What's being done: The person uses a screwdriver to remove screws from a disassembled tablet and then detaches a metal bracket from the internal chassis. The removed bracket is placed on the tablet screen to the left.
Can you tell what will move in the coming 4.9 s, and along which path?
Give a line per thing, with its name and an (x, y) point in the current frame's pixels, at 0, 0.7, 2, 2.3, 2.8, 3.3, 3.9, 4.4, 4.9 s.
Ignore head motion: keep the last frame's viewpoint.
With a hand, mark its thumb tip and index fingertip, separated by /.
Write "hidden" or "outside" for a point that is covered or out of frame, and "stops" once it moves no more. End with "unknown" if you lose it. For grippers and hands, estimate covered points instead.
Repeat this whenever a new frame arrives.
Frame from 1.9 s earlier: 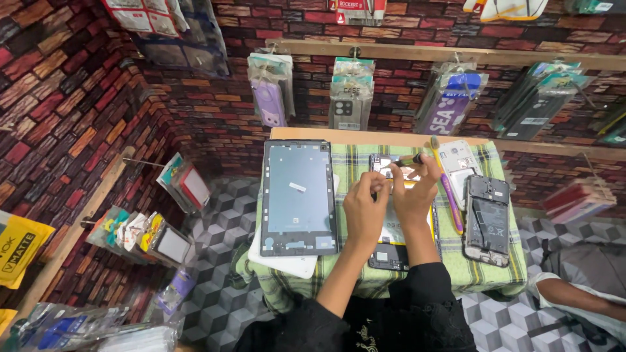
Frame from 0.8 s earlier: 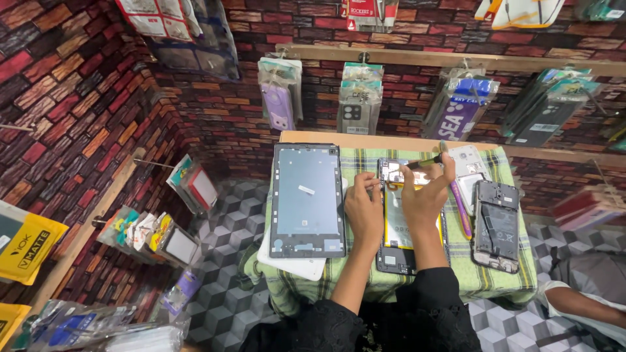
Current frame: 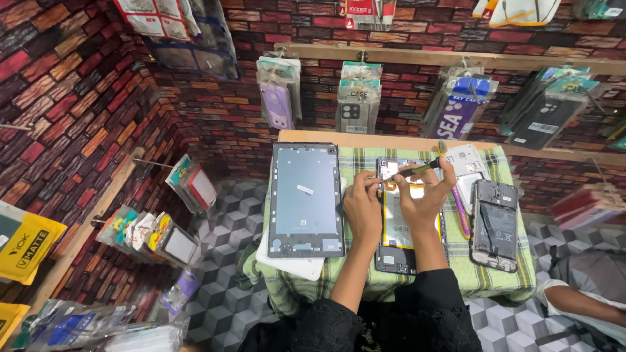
right hand: (396, 175)/(440, 158) (400, 171)/(440, 159) (399, 170)/(430, 157) (399, 171)/(430, 159) (399, 173)/(423, 161) (399, 176)/(422, 164) (400, 174)/(427, 160) stops

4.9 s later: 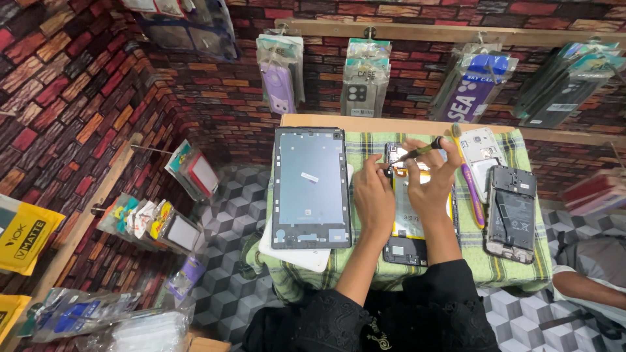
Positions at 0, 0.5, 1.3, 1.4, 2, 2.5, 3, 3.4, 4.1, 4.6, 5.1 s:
black and green precision screwdriver: (417, 153) (420, 153) (422, 154) (438, 152) (471, 248) (452, 252) (450, 255) (447, 250) (444, 249) (442, 229) (437, 237)
left hand: (381, 172)/(379, 158) (382, 173)/(380, 157) (383, 173)/(379, 156) (383, 172)/(380, 156) (390, 169)/(381, 157) (397, 173)/(383, 158) (398, 175)/(384, 158) (396, 174)/(384, 160) (410, 262)/(415, 221) (409, 250)/(414, 212) (410, 256)/(417, 237)
right hand: (407, 159)/(439, 143) (410, 158)/(443, 144) (408, 156)/(450, 144) (423, 152)/(472, 142) (458, 251)/(513, 240) (439, 257)/(476, 248) (436, 257)/(472, 247) (437, 257)/(469, 236) (445, 253)/(477, 238) (443, 232)/(471, 212) (445, 243)/(471, 226)

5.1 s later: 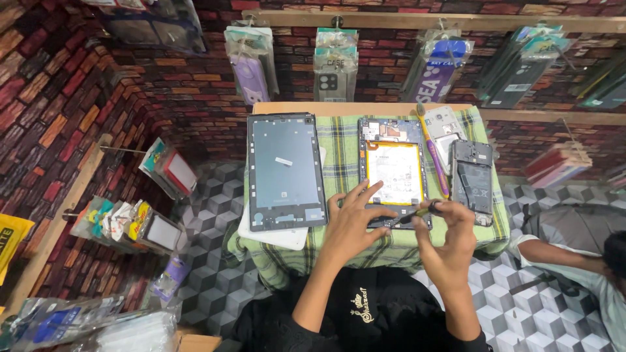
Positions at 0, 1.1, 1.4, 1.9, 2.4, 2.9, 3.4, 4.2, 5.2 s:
black and green precision screwdriver: (411, 215) (425, 217) (418, 219) (420, 220) (423, 220) (444, 220) (434, 219) stops
left hand: (389, 236)/(393, 218) (394, 238)/(396, 222) (393, 238)/(396, 222) (394, 238)/(397, 222) (395, 240)/(398, 223) (392, 223)/(393, 218) (298, 200)/(300, 190) (396, 207)/(392, 189) (398, 209)/(392, 192)
right hand: (418, 220)/(441, 202) (421, 222)/(453, 206) (416, 224)/(443, 207) (417, 225)/(445, 210) (420, 227)/(448, 211) (438, 226)/(476, 215) (428, 224)/(458, 211) (428, 223)/(459, 208) (426, 224)/(453, 214)

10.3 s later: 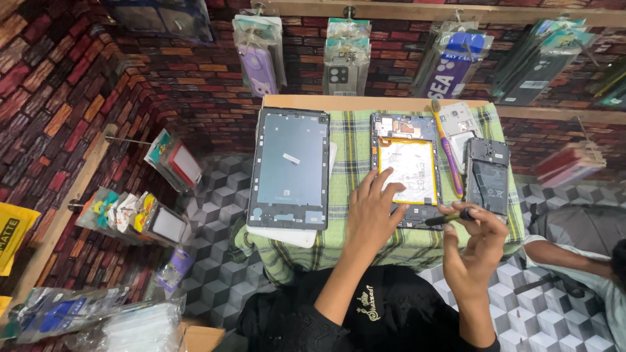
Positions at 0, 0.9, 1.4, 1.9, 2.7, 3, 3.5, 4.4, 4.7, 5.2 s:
black and green precision screwdriver: (444, 218) (449, 218) (442, 214) (443, 214) (440, 210) (440, 209) (442, 211) (439, 205) stops
left hand: (406, 206)/(400, 189) (411, 221)/(414, 205) (409, 216)/(409, 202) (410, 216)/(409, 204) (410, 216)/(409, 205) (411, 215)/(408, 205) (409, 216)/(408, 206) (408, 226)/(413, 216) stops
right hand: (443, 225)/(472, 211) (442, 225)/(477, 210) (433, 219)/(467, 207) (432, 219)/(466, 210) (438, 218)/(465, 203) (441, 216)/(469, 203) (437, 215)/(470, 205) (436, 213)/(463, 189) (436, 214)/(463, 191) (428, 217)/(460, 195)

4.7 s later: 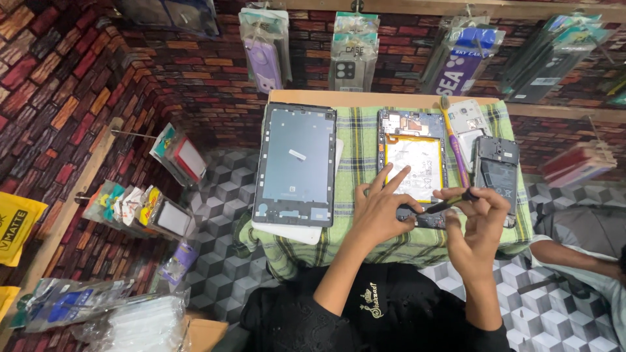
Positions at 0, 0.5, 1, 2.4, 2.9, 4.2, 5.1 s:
black and green precision screwdriver: (445, 204) (442, 204) (450, 206) (470, 217) (457, 215) stops
left hand: (410, 226)/(416, 214) (410, 226)/(416, 215) (412, 225)/(418, 214) (319, 194)/(320, 187) (414, 207)/(410, 185) (416, 212)/(411, 187) (416, 222)/(415, 198)
right hand: (441, 212)/(470, 190) (434, 215)/(467, 193) (443, 214)/(480, 198) (459, 223)/(502, 211) (446, 222)/(485, 209) (441, 226)/(474, 210) (448, 225)/(480, 208)

